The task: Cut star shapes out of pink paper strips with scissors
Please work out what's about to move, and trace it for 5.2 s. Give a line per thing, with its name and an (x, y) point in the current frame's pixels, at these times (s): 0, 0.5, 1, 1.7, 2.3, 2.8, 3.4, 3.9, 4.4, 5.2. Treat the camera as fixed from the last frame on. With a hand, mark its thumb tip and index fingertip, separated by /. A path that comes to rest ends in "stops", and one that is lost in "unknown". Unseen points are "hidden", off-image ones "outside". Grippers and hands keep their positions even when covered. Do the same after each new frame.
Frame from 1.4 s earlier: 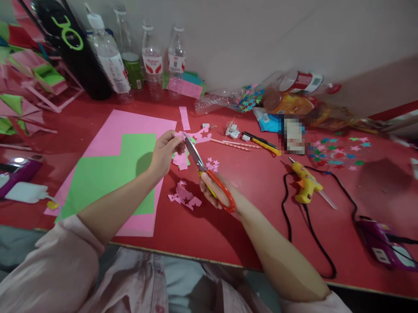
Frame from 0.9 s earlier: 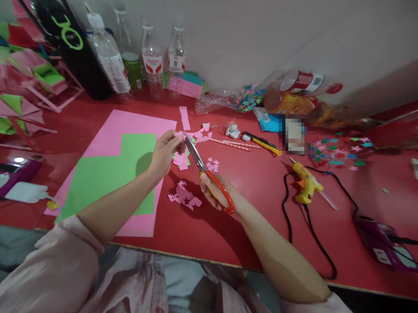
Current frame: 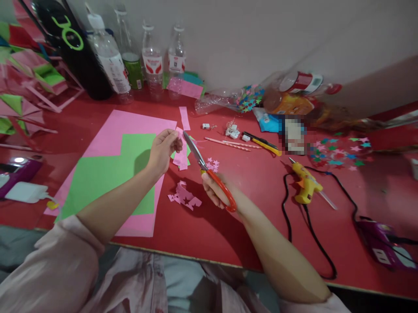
left hand: (178, 132)/(177, 138) (178, 133)/(174, 139) (178, 134)/(176, 139) (179, 133)/(177, 139) (179, 136)/(177, 140) (178, 137)/(177, 141) (176, 135)/(175, 140) (178, 135)/(174, 139) (181, 139)/(177, 141) (183, 140)/(179, 142)

